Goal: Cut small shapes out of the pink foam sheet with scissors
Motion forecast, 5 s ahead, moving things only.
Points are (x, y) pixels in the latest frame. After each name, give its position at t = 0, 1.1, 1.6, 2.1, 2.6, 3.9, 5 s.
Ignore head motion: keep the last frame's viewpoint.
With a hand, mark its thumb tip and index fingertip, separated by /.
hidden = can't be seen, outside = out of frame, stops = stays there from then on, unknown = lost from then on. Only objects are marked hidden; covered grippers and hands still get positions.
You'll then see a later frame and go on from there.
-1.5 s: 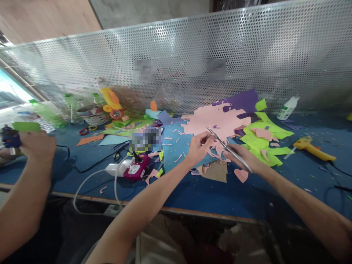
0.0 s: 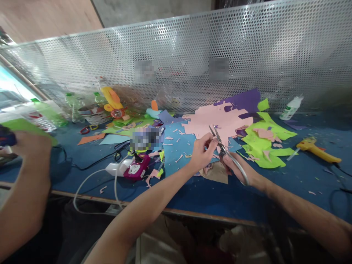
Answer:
left hand: (218, 138)/(212, 148) (216, 137)/(215, 146) (215, 137)/(215, 144) (214, 137)/(214, 144) (216, 138)/(215, 145) (215, 135)/(215, 140) (218, 139)/(218, 146)
right hand: (222, 157)/(224, 165) (223, 156)/(225, 163) (222, 156)/(225, 161) (221, 154)/(231, 162) (225, 155)/(228, 159) (226, 150)/(231, 154) (224, 154)/(228, 160)

